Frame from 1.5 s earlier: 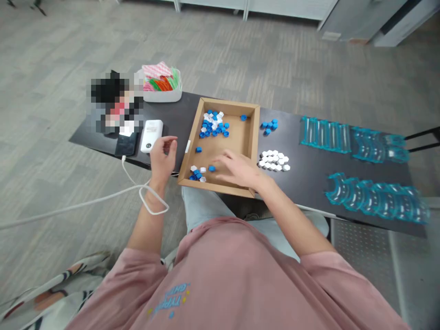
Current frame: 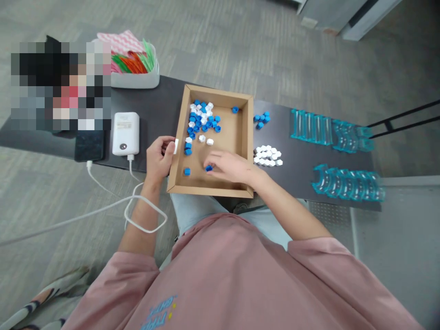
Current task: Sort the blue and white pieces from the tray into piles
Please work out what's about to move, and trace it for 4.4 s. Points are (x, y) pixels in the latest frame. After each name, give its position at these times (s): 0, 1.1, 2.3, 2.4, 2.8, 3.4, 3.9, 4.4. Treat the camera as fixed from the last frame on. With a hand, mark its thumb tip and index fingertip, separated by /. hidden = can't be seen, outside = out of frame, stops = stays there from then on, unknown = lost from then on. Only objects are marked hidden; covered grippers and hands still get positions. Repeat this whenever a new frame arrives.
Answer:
blue plastic piece: (209, 169) (262, 124) (266, 126) stops
blue plastic piece: (187, 171) (187, 171) (275, 126) (273, 125) (271, 112) (271, 112) (274, 112) (271, 121)
right hand: (209, 170)/(207, 171) (259, 128)/(260, 128) (276, 132)/(273, 124) (276, 132)/(272, 123) (278, 119)/(275, 112) (277, 118)/(276, 116) (271, 117)/(269, 111) (270, 124)/(273, 122)

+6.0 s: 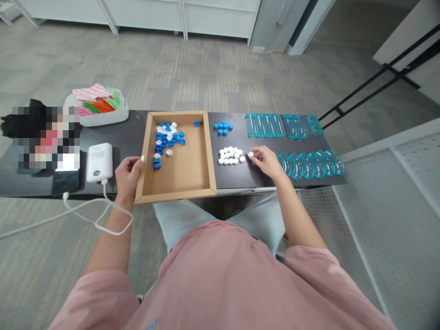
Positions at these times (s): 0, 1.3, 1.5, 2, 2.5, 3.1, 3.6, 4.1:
white plastic piece: (251, 154) (242, 156) (242, 156) hidden hidden hidden hidden hidden
blue plastic piece: (157, 166) (157, 166) (161, 166) (220, 129) (229, 130) stops
right hand: (250, 157)/(248, 151) (166, 168)/(158, 167) (166, 168)/(163, 164) (222, 134)/(219, 129) (226, 138)/(229, 126) (229, 135)/(230, 129) (232, 135)/(230, 130) (221, 139)/(227, 119)

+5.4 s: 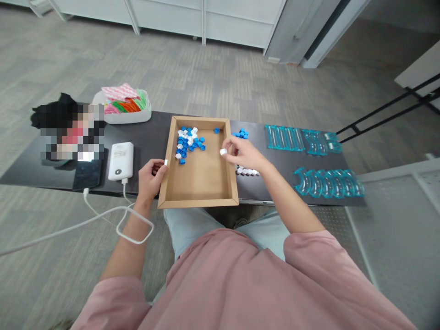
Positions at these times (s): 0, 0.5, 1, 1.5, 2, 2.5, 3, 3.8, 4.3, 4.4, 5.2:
white plastic piece: (223, 151) (272, 168) (265, 171) hidden hidden hidden hidden hidden hidden hidden hidden
blue plastic piece: (182, 161) (182, 161) (182, 161) (182, 161) (182, 161) (182, 161) (182, 161) (184, 165) (250, 137) (247, 140) hidden
right hand: (222, 157)/(222, 151) (269, 170)/(272, 166) (254, 179)/(260, 163) (236, 179)/(247, 152) (239, 171)/(245, 152) (233, 169)/(231, 158) (238, 165)/(233, 160) (184, 167)/(179, 168) (247, 139)/(247, 135) (246, 145)/(247, 139) (227, 133)/(225, 125)

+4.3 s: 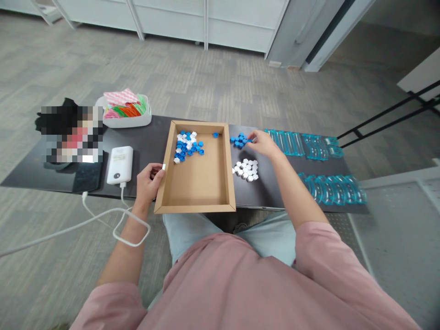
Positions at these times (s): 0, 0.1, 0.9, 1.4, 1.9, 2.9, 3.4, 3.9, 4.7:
blue plastic piece: (201, 151) (201, 151) (201, 151) (201, 153) (247, 139) (245, 144) hidden hidden hidden
blue plastic piece: (201, 144) (201, 144) (201, 144) (201, 144) (201, 144) (200, 144) (223, 138) (250, 141) (249, 142)
right hand: (246, 143)/(247, 139) (246, 149)/(246, 144) (226, 138)/(224, 130) (201, 155)/(196, 152) (246, 142)/(245, 140) (205, 146)/(199, 142) (223, 141)/(221, 138) (254, 146)/(249, 134) (195, 161)/(191, 158)

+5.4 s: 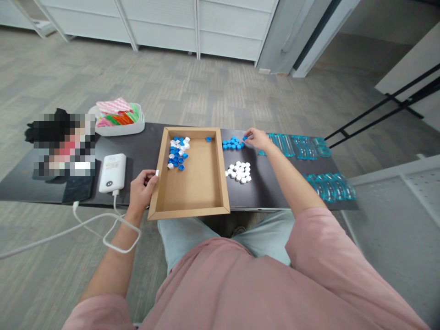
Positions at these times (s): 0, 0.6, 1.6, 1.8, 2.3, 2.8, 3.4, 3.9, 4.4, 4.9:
blue plastic piece: (181, 168) (181, 168) (247, 145) (248, 148) stops
white plastic piece: (170, 166) (170, 166) (170, 166) (170, 166) (170, 166) (170, 166) (170, 166) (171, 179) (255, 172) (259, 181)
right hand: (245, 142)/(244, 137) (226, 138)/(222, 135) (246, 148)/(248, 145) (248, 148)/(249, 147) (231, 170)/(228, 159) (230, 179)/(228, 177) (209, 168)/(206, 166) (172, 179)/(170, 177) (255, 175)/(254, 171) (265, 178)/(263, 170)

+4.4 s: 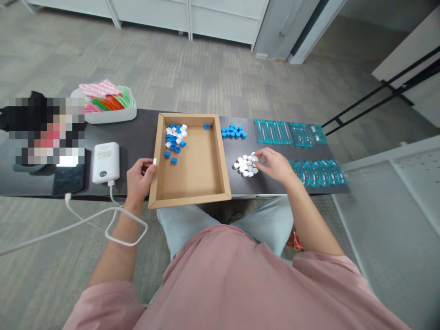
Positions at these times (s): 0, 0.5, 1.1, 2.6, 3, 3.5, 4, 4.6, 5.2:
white plastic piece: (255, 159) (259, 167) (259, 167) (259, 167) (259, 167) (259, 167) (259, 167) (259, 167) hidden
blue plastic piece: (174, 161) (174, 161) (172, 169) (232, 127) (231, 134) hidden hidden hidden hidden
blue plastic piece: (177, 149) (177, 149) (177, 149) (177, 149) (177, 149) (177, 149) (176, 151) (231, 131) (232, 138)
right hand: (254, 162)/(253, 158) (264, 165)/(262, 158) (173, 171)/(169, 172) (227, 123)/(225, 123) (229, 136)/(227, 134) (228, 135)/(227, 133) (177, 153)/(174, 151) (227, 130)/(226, 128) (232, 143)/(233, 141)

